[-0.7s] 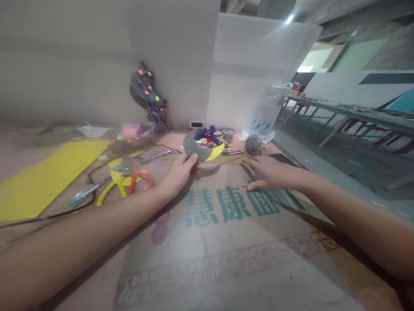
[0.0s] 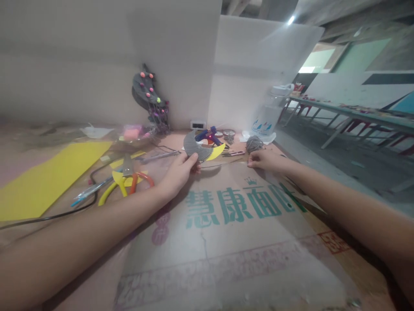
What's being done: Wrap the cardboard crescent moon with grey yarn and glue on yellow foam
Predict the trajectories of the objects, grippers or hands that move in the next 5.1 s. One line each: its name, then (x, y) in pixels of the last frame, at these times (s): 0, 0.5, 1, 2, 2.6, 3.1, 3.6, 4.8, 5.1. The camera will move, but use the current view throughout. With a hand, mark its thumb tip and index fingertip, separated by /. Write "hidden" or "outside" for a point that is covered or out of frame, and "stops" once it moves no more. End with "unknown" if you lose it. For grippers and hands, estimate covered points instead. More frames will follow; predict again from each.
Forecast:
yellow crescent moon wrapped in grey yarn: (201, 152) (189, 145) (188, 143) (196, 154) (200, 156) (200, 152) (198, 150) stops
blue hot glue gun: (209, 136) (209, 136) (209, 136) (227, 124) (241, 151) (238, 158) (236, 165) stops
left hand: (200, 154)/(199, 161) (187, 144)/(186, 151) (187, 145)/(186, 151) (192, 154)/(194, 158) (196, 157)/(197, 161) (198, 157)/(196, 166) (196, 153)/(195, 160) stops
right hand: (248, 164)/(251, 165) (230, 153)/(229, 154) unknown

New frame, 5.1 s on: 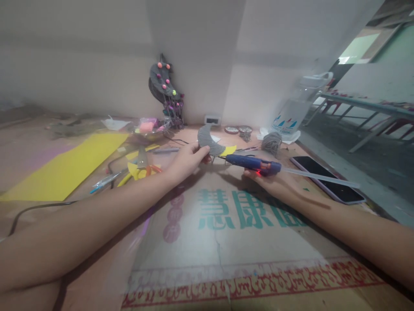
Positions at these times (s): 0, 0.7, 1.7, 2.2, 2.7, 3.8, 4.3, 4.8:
blue hot glue gun: (254, 163) (255, 161) (257, 158) (258, 157) (258, 157) (257, 121) (227, 130) (231, 130)

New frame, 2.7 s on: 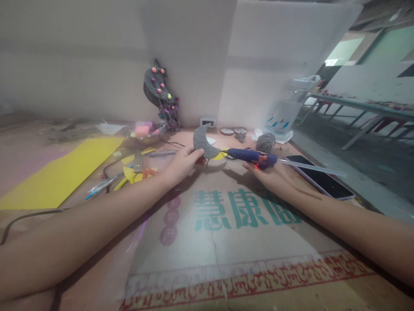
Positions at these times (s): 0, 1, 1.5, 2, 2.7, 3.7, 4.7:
yellow crescent moon wrapped in grey yarn: (206, 149) (208, 152) (206, 148) (203, 142) (210, 153) (218, 157) (219, 155)
blue hot glue gun: (252, 157) (250, 122) (222, 132) (226, 132) stops
left hand: (205, 151)/(205, 155) (205, 153)/(205, 159) (204, 150)/(202, 157) (203, 142)/(201, 153) (207, 152)/(210, 142) (214, 164)/(216, 156) (216, 163)/(213, 158)
right hand: (243, 163)/(246, 162) (242, 130)/(244, 131) (220, 138)/(224, 137) (225, 148)/(221, 141) (222, 166)/(223, 173) (240, 158)/(239, 164) (234, 165)/(231, 165)

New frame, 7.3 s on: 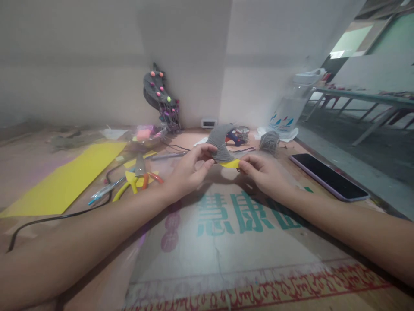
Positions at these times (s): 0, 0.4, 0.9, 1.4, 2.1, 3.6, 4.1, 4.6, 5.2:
yellow crescent moon wrapped in grey yarn: (220, 149) (215, 153) (216, 158) (218, 162) (212, 154) (216, 161) stops
small thread snips: (245, 150) (245, 150) (245, 150) (245, 150) (245, 150) (245, 150) (245, 150) (242, 142) (250, 123)
left hand: (214, 160)/(216, 151) (216, 157)/(214, 158) (218, 160)/(217, 157) (220, 165)/(220, 163) (216, 156)/(212, 158) (216, 160)/(211, 167) stops
right hand: (238, 161)/(244, 172) (236, 166)/(239, 176) (233, 169)/(226, 167) (230, 170)/(233, 174) (232, 169)/(235, 174) (244, 150)/(241, 154) (250, 150)/(245, 152) (250, 148)/(245, 149) (260, 128)/(256, 129)

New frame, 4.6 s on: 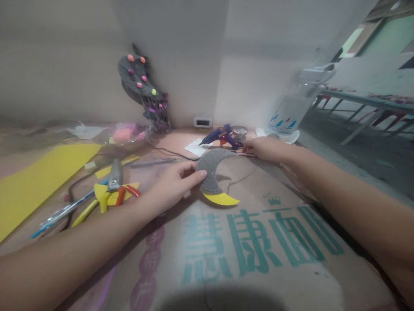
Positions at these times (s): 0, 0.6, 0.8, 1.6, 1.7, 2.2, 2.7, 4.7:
yellow crescent moon wrapped in grey yarn: (208, 176) (209, 175) (212, 176) (215, 183) stops
small thread snips: (245, 154) (260, 131) (259, 137) (236, 220) (235, 220) (238, 226) (244, 232) hidden
left hand: (209, 173)/(204, 179) (210, 173)/(204, 179) (212, 177)/(207, 179) (216, 189)/(222, 177) (216, 190)/(223, 177) (218, 191)/(224, 181) (219, 193)/(225, 180) (219, 191)/(222, 177)
right hand: (249, 152)/(243, 153) (262, 131)/(257, 132) unknown

